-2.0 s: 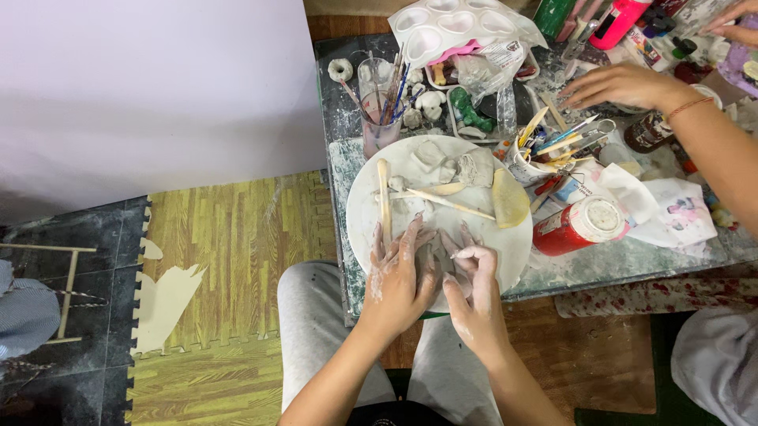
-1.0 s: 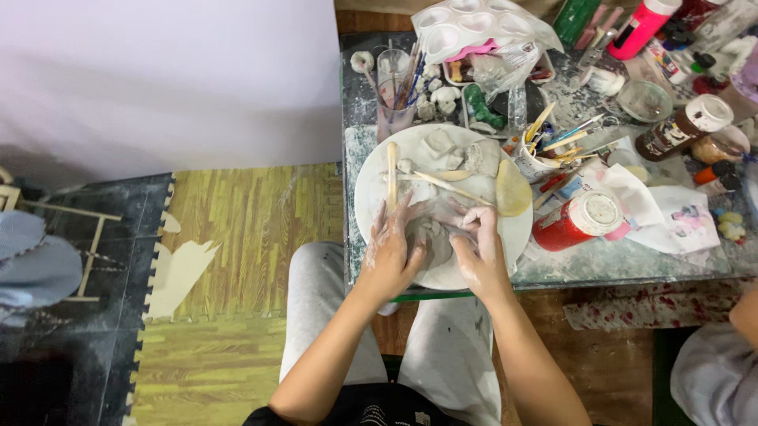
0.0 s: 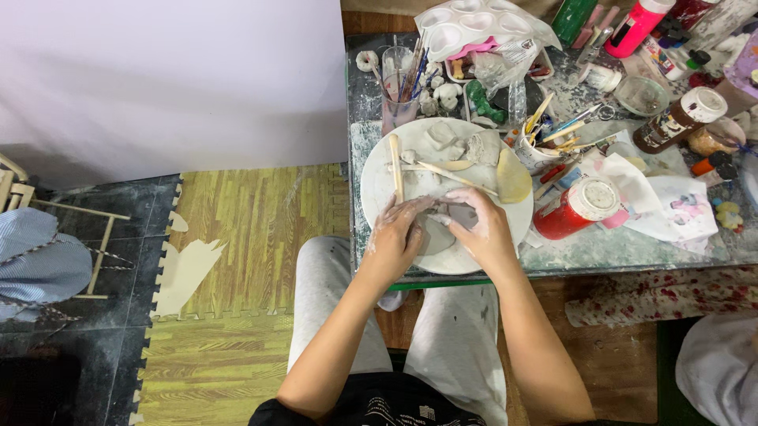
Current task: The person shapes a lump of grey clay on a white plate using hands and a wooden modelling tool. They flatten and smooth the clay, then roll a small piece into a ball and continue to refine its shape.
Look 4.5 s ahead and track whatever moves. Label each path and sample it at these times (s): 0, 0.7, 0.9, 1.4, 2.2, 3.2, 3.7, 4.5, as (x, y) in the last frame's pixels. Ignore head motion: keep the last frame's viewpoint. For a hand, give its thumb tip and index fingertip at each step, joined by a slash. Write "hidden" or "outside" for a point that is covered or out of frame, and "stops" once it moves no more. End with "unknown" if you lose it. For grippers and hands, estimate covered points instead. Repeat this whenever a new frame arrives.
flattened grey clay slab: (436, 232) (435, 234) (435, 234) (444, 233) (444, 231) (451, 232) (445, 247) (444, 259)
left hand: (419, 226)/(428, 198) (424, 238)/(429, 195) (431, 237)/(431, 194) (430, 243)/(423, 190) (435, 242)/(432, 196) (441, 249)/(429, 199) (432, 233)/(431, 183) (430, 235)/(426, 183)
right hand: (444, 220)/(449, 197) (439, 246)/(455, 203) (437, 250)/(449, 202) (460, 241)/(470, 204) (460, 242)/(467, 212) (461, 251)/(467, 223) (470, 245)/(473, 222) (476, 255)/(483, 240)

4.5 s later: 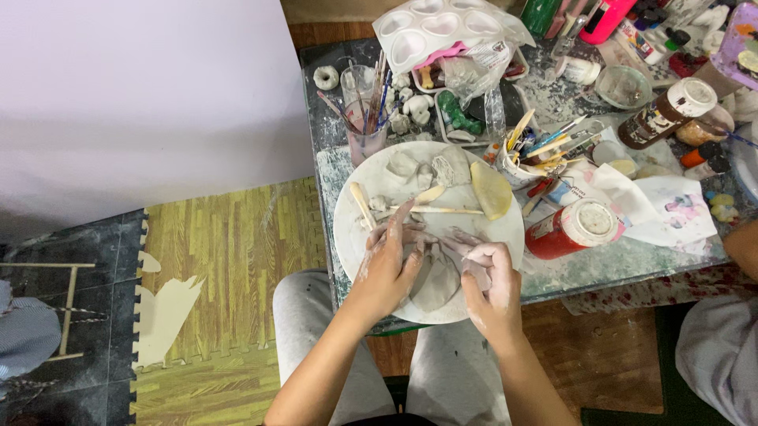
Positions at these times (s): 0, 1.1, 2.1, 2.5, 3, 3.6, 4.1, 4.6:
left hand: (417, 256)/(407, 202) (425, 288)/(408, 231) (419, 280)/(405, 231) (430, 284)/(420, 237) (436, 285)/(412, 240) (440, 286)/(412, 243) (430, 285)/(396, 244) (432, 273)/(401, 226)
right hand: (467, 269)/(473, 254) (437, 290)/(453, 268) (462, 276)/(458, 271) (462, 284)/(462, 271) (452, 288)/(453, 263) (450, 288)/(459, 258) (440, 284)/(453, 252) (462, 266)/(472, 232)

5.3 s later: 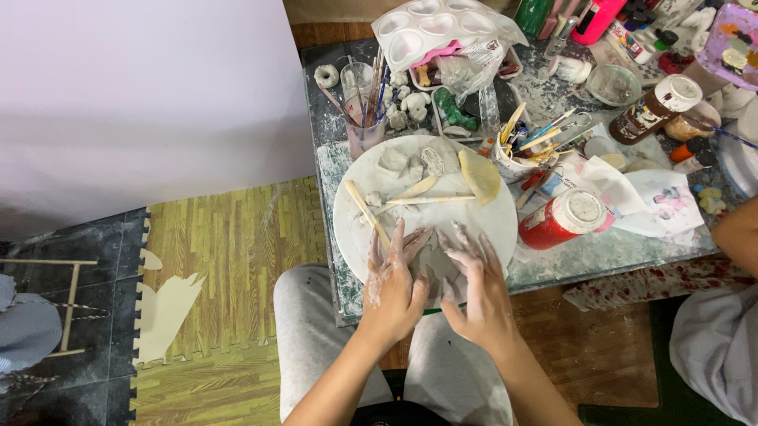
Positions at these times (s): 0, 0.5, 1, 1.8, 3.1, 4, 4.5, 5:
flattened grey clay slab: (438, 267) (423, 287) stops
flat wooden modelling knife: (368, 215) (368, 215) (368, 215) (368, 215) (368, 215) (370, 199) (359, 179) (513, 269)
thin pointed wooden stick: (431, 200) (431, 200) (431, 200) (431, 200) (428, 202) (434, 210) (437, 218) (437, 218)
left hand: (421, 277)/(399, 221) (356, 240)/(332, 206) (383, 221)/(377, 184) (389, 246)/(378, 210) (369, 227)/(353, 196) (389, 202)/(349, 170) (368, 195)/(352, 167) (374, 251)/(367, 226)
right hand: (454, 284)/(458, 256) (485, 262)/(474, 236) (467, 256)/(470, 211) (470, 241)/(471, 209) (436, 198)/(439, 178) (403, 181)/(406, 172) (361, 174)/(368, 164) (513, 245)/(507, 242)

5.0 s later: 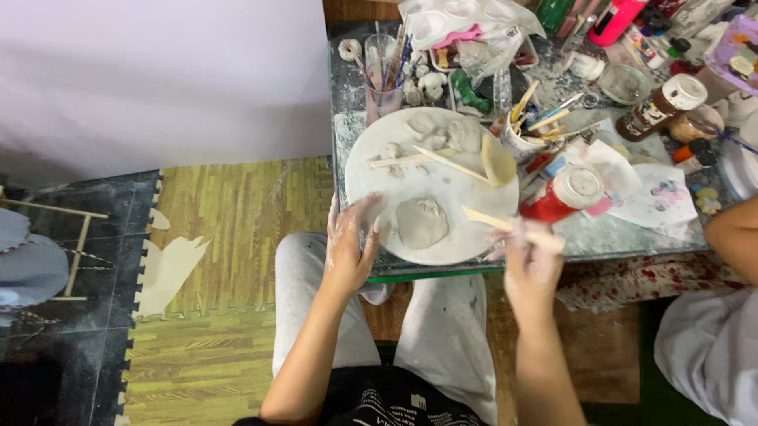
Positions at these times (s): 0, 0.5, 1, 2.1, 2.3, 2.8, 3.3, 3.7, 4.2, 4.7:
flat wooden modelling knife: (512, 228) (492, 254) (492, 230) (503, 258) (521, 259) (494, 276) (490, 274) (495, 263) (476, 273) (541, 240)
left hand: (378, 224)/(374, 199) (399, 236)/(386, 203) (394, 233)/(386, 200) (421, 248)/(401, 215) (430, 256)/(412, 222) (422, 247)/(413, 209) (414, 246)/(409, 208) (394, 248)/(391, 214) (412, 257)/(403, 228) (401, 247)/(395, 210)
right hand: (513, 230)/(507, 227) (488, 249)/(489, 252) (489, 234)/(492, 230) (497, 257)/(501, 257) (518, 262)/(524, 247) (481, 272)/(482, 267) (476, 272)/(475, 265) (489, 268)/(485, 260) (469, 277)/(472, 271) (528, 238)/(531, 231)

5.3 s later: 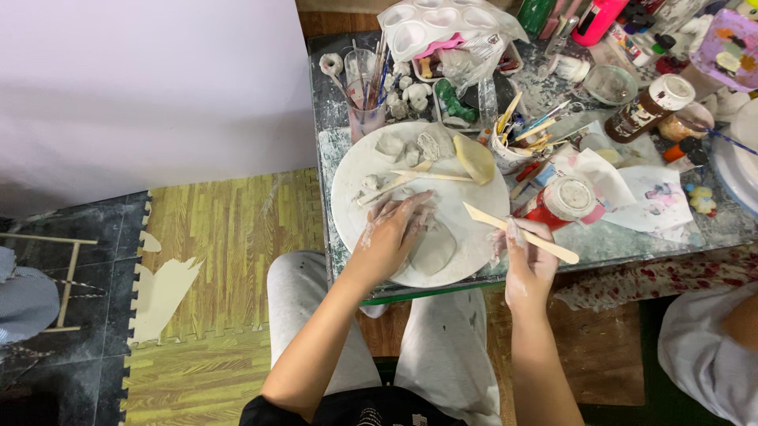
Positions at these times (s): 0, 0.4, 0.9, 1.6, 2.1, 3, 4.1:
flat wooden modelling knife: (521, 233) (517, 235) (495, 213) (458, 200) stops
small piece of grey clay: hidden hidden hidden hidden hidden (442, 222) (423, 180)
left hand: (424, 224)/(429, 191) (432, 232)/(435, 199) (417, 208)/(412, 175) (427, 230)/(424, 216) (430, 231)/(426, 218) (431, 231)/(430, 215) (402, 193)/(407, 170)
right hand: (510, 232)/(511, 223) (506, 236)/(508, 229) (492, 214)/(485, 202) (451, 237)/(446, 218) (452, 238)/(444, 221) (453, 232)/(452, 221) (436, 195)/(430, 172)

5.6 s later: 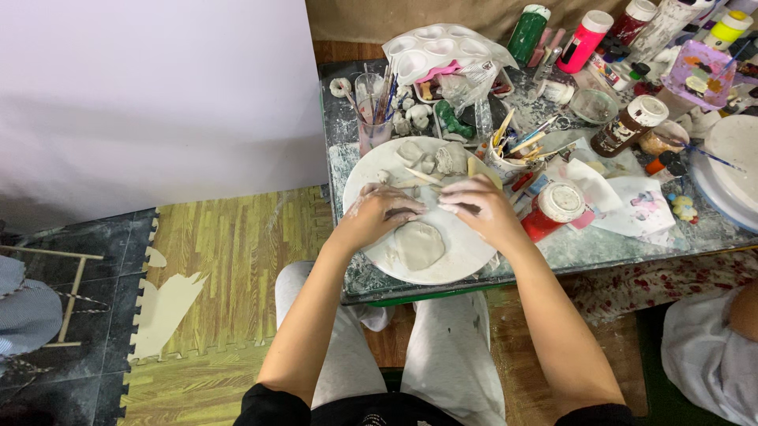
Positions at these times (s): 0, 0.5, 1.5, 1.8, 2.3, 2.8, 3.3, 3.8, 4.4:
small piece of grey clay: (441, 202) (451, 215) (458, 209) (452, 215) (447, 221) (449, 228) (458, 233) (458, 210) (452, 214)
left hand: (415, 220)/(425, 208) (413, 222)/(418, 203) (418, 200)/(423, 181) (434, 222)/(435, 200) (441, 219)/(439, 232) (440, 228)/(444, 253) (418, 221)/(424, 235) (409, 207)/(413, 196) (417, 203)/(420, 186)
right hand: (450, 211)/(442, 200) (455, 223)/(449, 212) (470, 214)/(463, 196) (470, 228)/(462, 209) (455, 228)/(456, 218) (455, 243)/(450, 226) (462, 243)/(472, 224) (462, 215)/(459, 206) (450, 223)/(449, 212)

